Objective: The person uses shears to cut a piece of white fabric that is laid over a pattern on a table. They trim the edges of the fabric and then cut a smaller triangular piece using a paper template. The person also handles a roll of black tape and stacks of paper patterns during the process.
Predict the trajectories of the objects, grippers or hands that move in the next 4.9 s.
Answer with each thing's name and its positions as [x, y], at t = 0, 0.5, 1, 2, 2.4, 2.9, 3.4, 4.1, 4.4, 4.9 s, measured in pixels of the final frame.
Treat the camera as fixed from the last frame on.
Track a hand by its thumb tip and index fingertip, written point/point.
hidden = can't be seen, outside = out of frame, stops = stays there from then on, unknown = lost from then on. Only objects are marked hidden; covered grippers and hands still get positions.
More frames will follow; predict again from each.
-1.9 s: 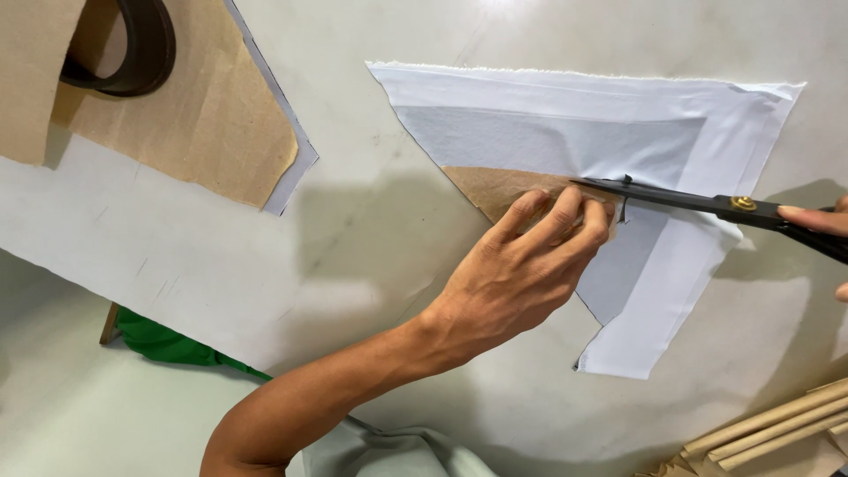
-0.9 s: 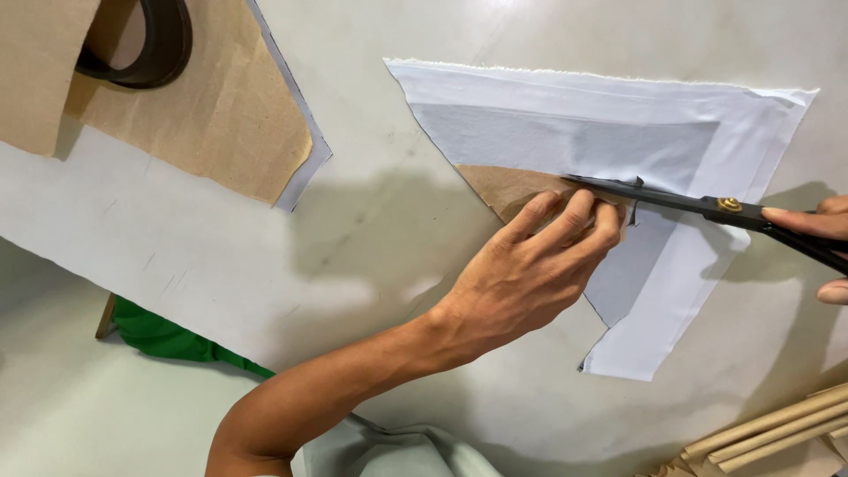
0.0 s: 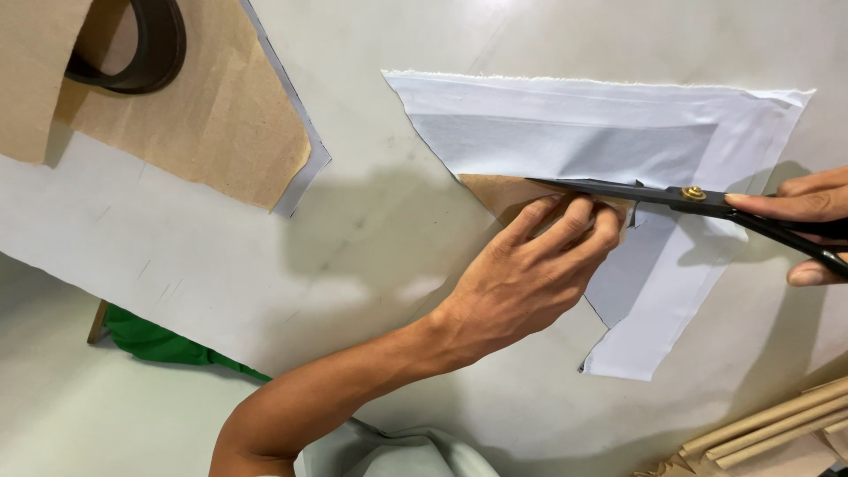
black tailor's shears: [692, 199] [689, 194] [683, 190] [669, 179] [658, 175] [652, 169] [739, 150] [708, 295] [729, 312] [559, 455]
white fabric scrap: [649, 156] [640, 152] [634, 152] [612, 142] [607, 141] [611, 137] [742, 202] [720, 355] [695, 390] [695, 390]
small triangular paper template: [519, 195] [515, 193] [521, 193] [529, 191] [530, 192] [535, 188] [552, 200] [557, 222] stops
left hand: [581, 237]/[617, 208] [572, 236]/[612, 206] [568, 237]/[607, 207] [571, 234]/[600, 211] [570, 232]/[599, 214] [571, 232]/[592, 222] [577, 244]/[613, 220] [475, 219]/[485, 193] [494, 254]/[507, 246] [531, 328]/[567, 326]
right hand: [789, 276]/[731, 196] [794, 271]/[731, 189] [789, 267]/[723, 182] [773, 251]/[708, 169] [764, 244]/[694, 163] [752, 228]/[686, 149] [721, 257]/[761, 182] [642, 359]/[696, 345] [653, 382]/[711, 374] outside

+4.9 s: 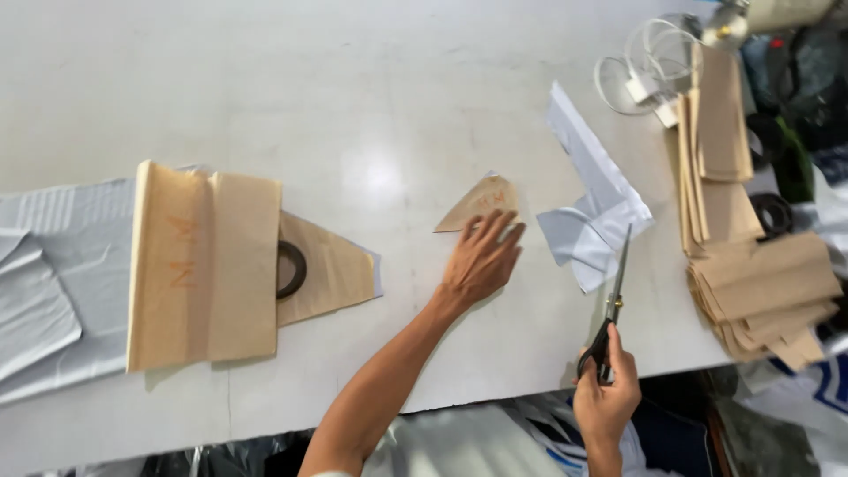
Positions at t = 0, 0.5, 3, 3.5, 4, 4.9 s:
black tailor's shears: [613, 303] [652, 303] [616, 233] [616, 233] [637, 226] [625, 241]
white fabric scrap: [599, 205] [614, 216] hidden hidden hidden hidden
small triangular paper template: [481, 204] [481, 204] [705, 126] [781, 229] hidden hidden
left hand: [511, 243]/[518, 226] [588, 284]/[591, 267] unknown
right hand: [591, 355]/[612, 325] [641, 352]/[655, 323] [707, 134]/[711, 130] [793, 214]/[823, 217] [576, 262]/[595, 244] [282, 299]/[269, 215]

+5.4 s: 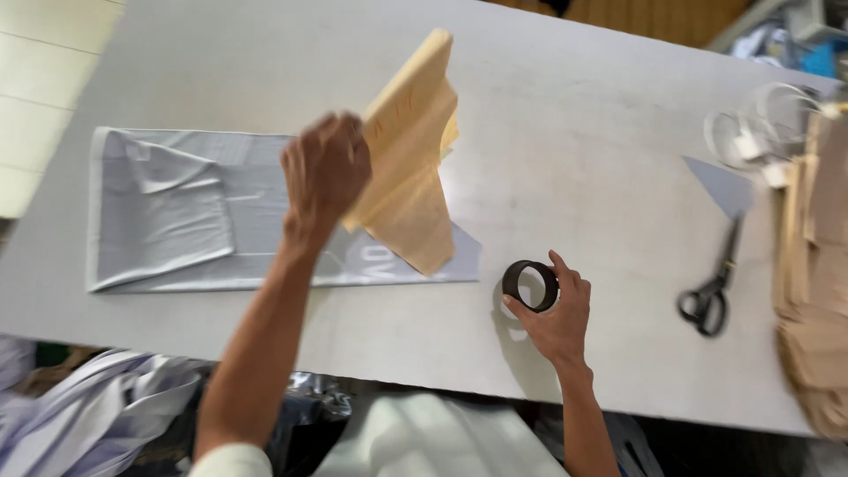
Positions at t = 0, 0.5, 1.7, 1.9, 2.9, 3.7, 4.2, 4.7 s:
large brown paper pattern: [404, 159] [467, 112] [428, 131] stops
black tape roll: [530, 286] [644, 326] [646, 304] stops
gray printed fabric panel: [245, 212] [245, 212] [294, 262] [308, 272] [307, 279] [349, 270] [355, 255] [362, 304]
left hand: [356, 141]/[356, 136] [505, 169]/[483, 127] [30, 317]/[29, 323] [84, 325]/[54, 337] outside [109, 196]/[128, 179] [144, 260]/[133, 222] [133, 309]/[130, 308]
right hand: [506, 301]/[550, 254] [620, 338]/[667, 303] [512, 325]/[512, 315] [527, 364]/[542, 341] [631, 367]/[629, 360] [583, 286]/[586, 293] [531, 343]/[537, 313] [564, 372]/[568, 363]

